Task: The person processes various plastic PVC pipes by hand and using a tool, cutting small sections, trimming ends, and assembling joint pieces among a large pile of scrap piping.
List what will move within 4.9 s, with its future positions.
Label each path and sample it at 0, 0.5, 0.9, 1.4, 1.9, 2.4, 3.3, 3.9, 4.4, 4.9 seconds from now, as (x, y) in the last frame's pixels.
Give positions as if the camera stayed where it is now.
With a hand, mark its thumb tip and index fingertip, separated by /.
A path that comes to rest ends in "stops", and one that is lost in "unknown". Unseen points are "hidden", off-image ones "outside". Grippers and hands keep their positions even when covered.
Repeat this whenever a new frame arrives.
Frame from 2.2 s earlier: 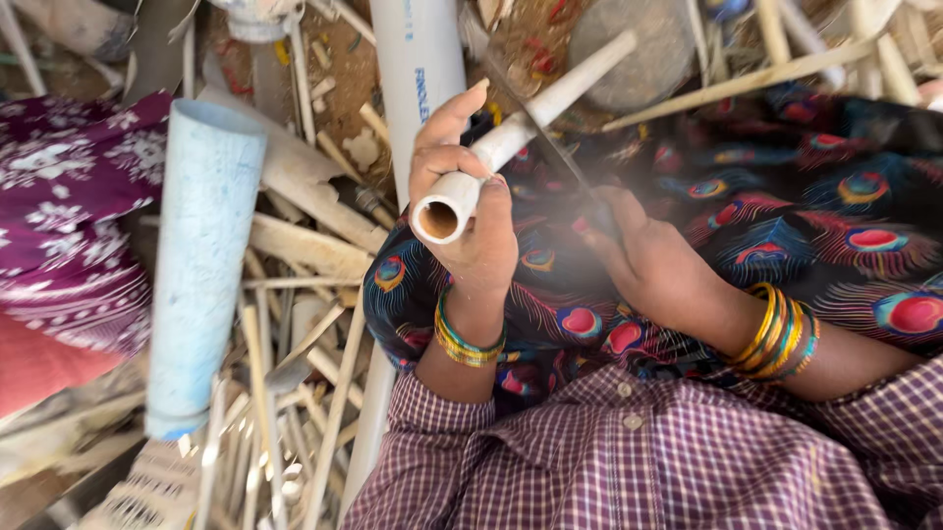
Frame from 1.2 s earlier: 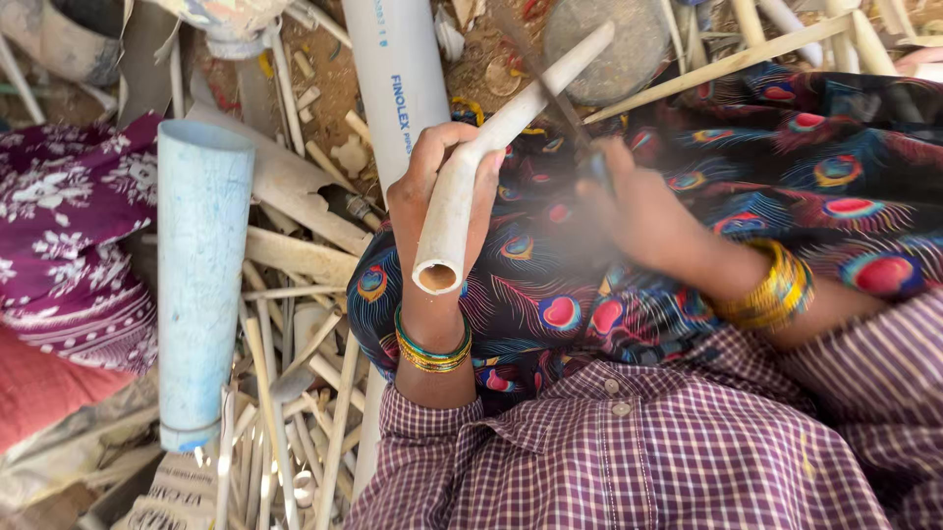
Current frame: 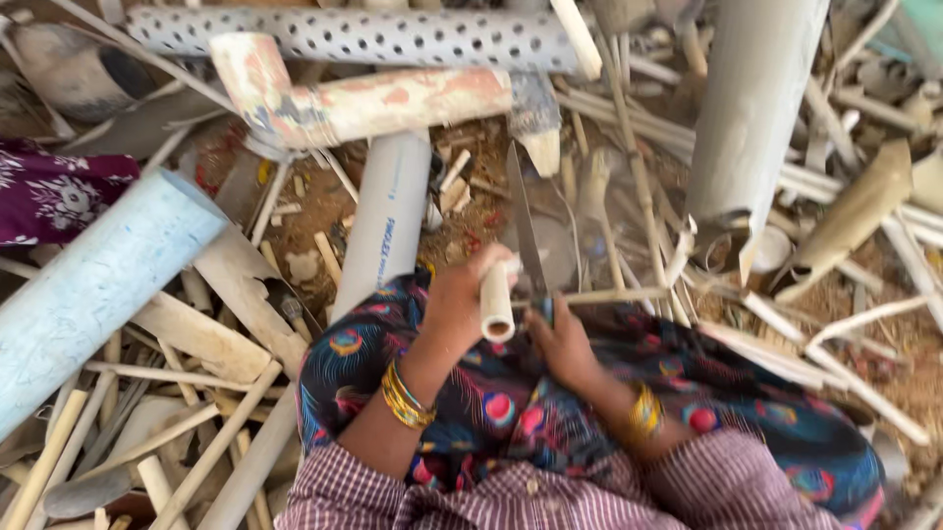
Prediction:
bent white PVC pipe: (498, 277) (492, 262) (488, 257) (491, 261) (475, 244) (473, 242) (473, 222) (484, 225) (489, 226) (474, 232)
long knife with blue-green handle: (528, 236) (530, 231) (523, 231) (539, 246) (522, 229) (516, 223) (562, 227) (632, 197) (541, 206) hidden
left hand: (516, 278)/(509, 259) (508, 265)/(497, 245) (505, 260)/(496, 238) (506, 265)/(501, 243) (495, 247)/(488, 233) (491, 247)/(489, 231) (483, 218)/(479, 206) (461, 231)/(463, 219) (454, 223)/(457, 224) (460, 228)/(472, 224)
right hand: (532, 319)/(540, 314) (532, 299)/(541, 296) (533, 317)/(538, 305) (533, 315)/(545, 297) (525, 315)/(548, 288) (526, 312)/(544, 295) (577, 275)/(579, 253) (610, 245)/(620, 234) (567, 289)/(584, 260) (660, 248)/(661, 231)

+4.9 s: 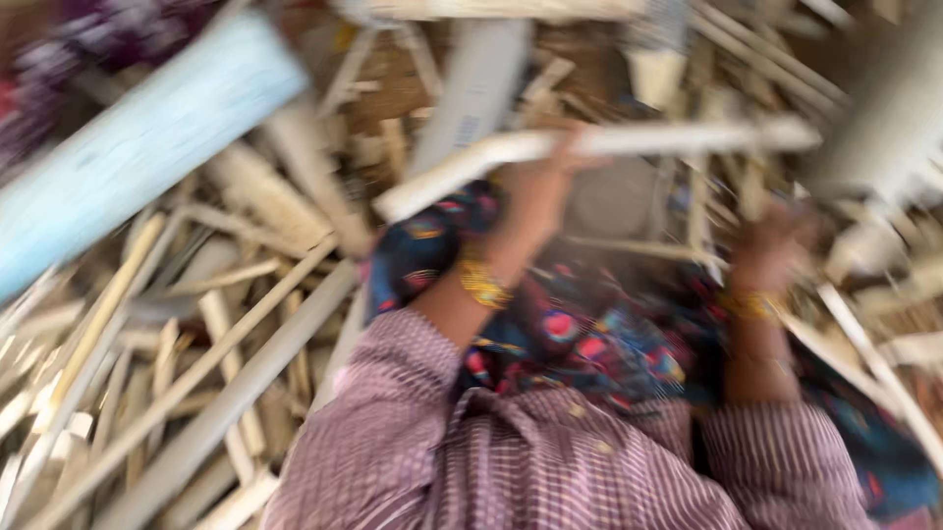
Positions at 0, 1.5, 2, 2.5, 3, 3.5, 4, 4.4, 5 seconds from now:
bent white PVC pipe: (589, 141) (467, 169) (500, 173) (508, 174) (523, 169) (518, 175) (539, 169) (551, 172) (538, 186)
long knife with blue-green handle: hidden (730, 94) (706, 155) (716, 140) (623, 145) (750, 128) (651, 123) (703, 145) (684, 127)
left hand: (578, 132)/(589, 133) (639, 192)/(628, 198) (606, 155)/(615, 151) (596, 148)/(612, 144) (583, 142)/(599, 136) (589, 142)/(606, 142) (619, 164)/(624, 143) (639, 185)/(636, 162) (656, 192)/(654, 159)
right hand: (756, 225)/(767, 207) (680, 215)/(690, 203) (682, 229)/(707, 194) (684, 226)/(711, 188) (640, 242)/(663, 199) (704, 233)/(737, 202) (655, 248)/(681, 202) (680, 232)/(718, 191) (663, 258)/(693, 215)

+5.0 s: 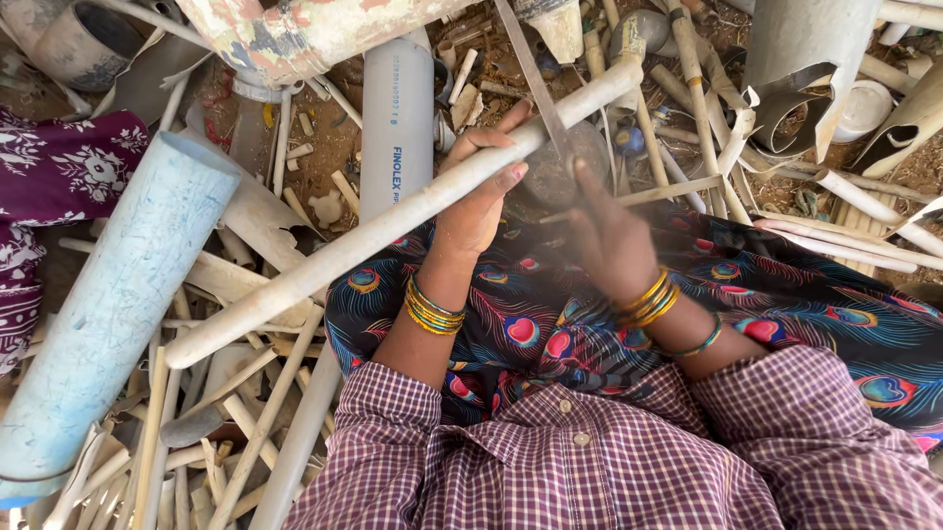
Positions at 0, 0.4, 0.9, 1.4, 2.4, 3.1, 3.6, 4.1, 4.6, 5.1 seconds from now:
bent white PVC pipe: (413, 211) (419, 191) (367, 185) (380, 185) (387, 200) (440, 199) (425, 174) (397, 123) (425, 160) (444, 148)
long knife with blue-green handle: (541, 91) (552, 78) (542, 88) (541, 112) (532, 120) (564, 121) (538, 119) (550, 98) (561, 76) (566, 78)
left hand: (522, 171)/(507, 141) (499, 154)/(479, 134) (522, 169)/(504, 143) (522, 177)/(503, 153) (508, 166)/(492, 145) (513, 166)/(504, 158) (499, 163)/(486, 145) (500, 106)/(486, 81) (502, 152)/(486, 131) (501, 149)/(487, 131)
right hand: (579, 219)/(588, 168) (582, 219)/(596, 154) (583, 209)/(587, 169) (576, 212)/(581, 165) (559, 214)/(568, 162) (560, 193)/(569, 149) (544, 196)/(559, 146) (538, 210)/(553, 169) (555, 178)/(577, 131) (551, 177)/(570, 133)

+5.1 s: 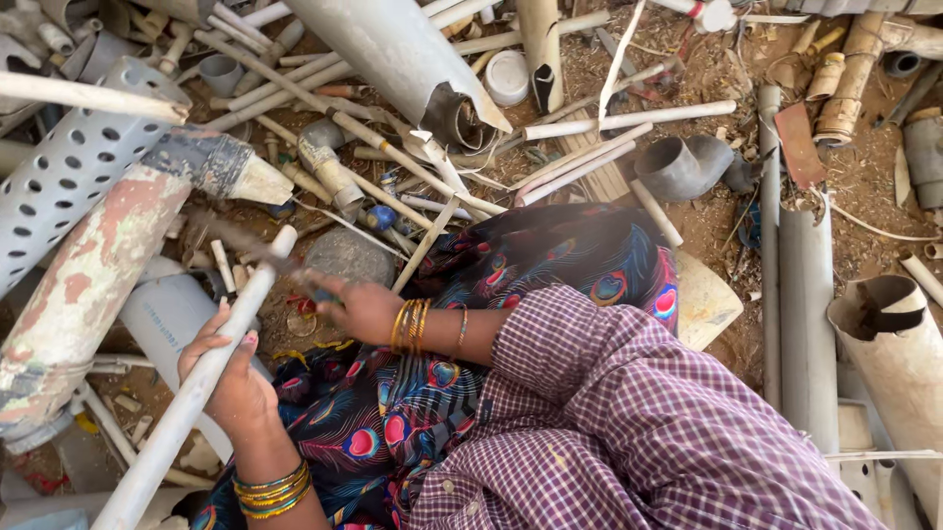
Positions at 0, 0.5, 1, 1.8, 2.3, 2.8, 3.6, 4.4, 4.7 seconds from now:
bent white PVC pipe: (199, 383) (201, 375) (181, 406) (166, 425) (140, 473) (163, 454) (162, 436) (217, 355) (186, 356)
long knife with blue-green handle: (258, 247) (245, 276) (250, 268) (248, 263) (267, 265) (284, 267) (263, 296) (256, 318) (244, 354)
left hand: (255, 336)/(225, 339) (255, 330)/(227, 335) (248, 338)/(217, 340) (239, 339)/(208, 339) (254, 332)/(233, 331) (237, 336)/(218, 334) (241, 321)/(244, 317) (181, 402)/(167, 336) (134, 453)/(137, 359)
right hand: (318, 316)/(305, 273) (313, 326)/(300, 285) (317, 325)/(300, 288) (317, 324)/(302, 283) (321, 343)/(297, 307) (325, 320)/(320, 281) (338, 332)/(321, 298) (343, 365)/(316, 328) (335, 388)/(305, 353)

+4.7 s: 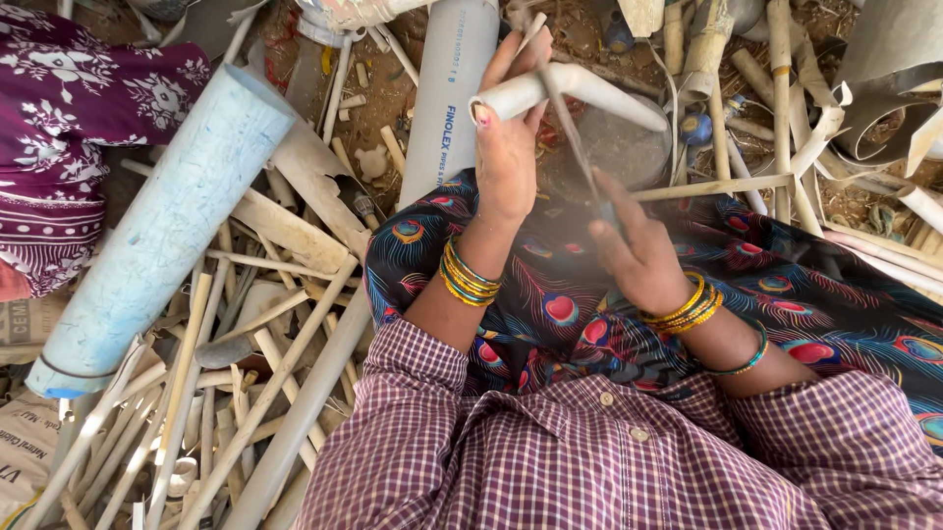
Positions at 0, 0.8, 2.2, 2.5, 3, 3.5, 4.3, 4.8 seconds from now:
bent white PVC pipe: (567, 81) (600, 120) (677, 124) (665, 74) (637, 72) (597, 76) (618, 89) (575, 76)
long knife with blue-green handle: (567, 125) (565, 179) (673, 134) (643, 135) (621, 141) (603, 149) (606, 161) (594, 149)
left hand: (477, 117)/(515, 41) (483, 118)/(500, 31) (635, 152)/(613, 101) (606, 107)/(591, 85) (593, 95)/(559, 83) (586, 87)/(561, 89) (608, 100)/(580, 83) (588, 79)/(561, 84)
right hand: (599, 228)/(601, 175) (598, 241)/(593, 184) (652, 175)/(650, 166) (632, 190)/(636, 167) (604, 202)/(608, 189) (586, 209)/(601, 190) (585, 221)/(594, 207) (580, 220)/(590, 207)

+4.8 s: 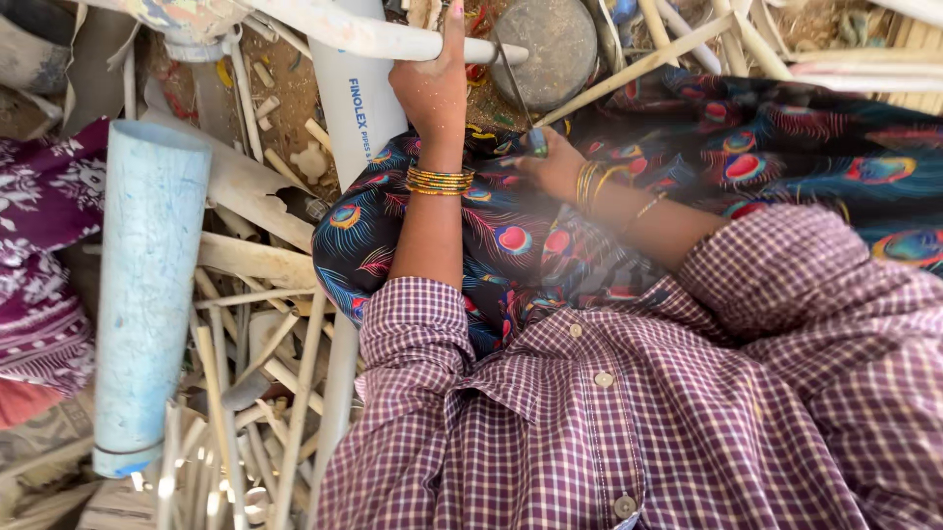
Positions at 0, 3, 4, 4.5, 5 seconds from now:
bent white PVC pipe: (386, 40) (179, 486) stops
long knife with blue-green handle: (513, 81) (777, 8) outside outside outside
left hand: (460, 15)/(440, 29) (580, 32)/(567, 28) unknown
right hand: (523, 161)/(531, 143) (748, 129)/(761, 100) (754, 51)/outside (735, 48)/outside outside

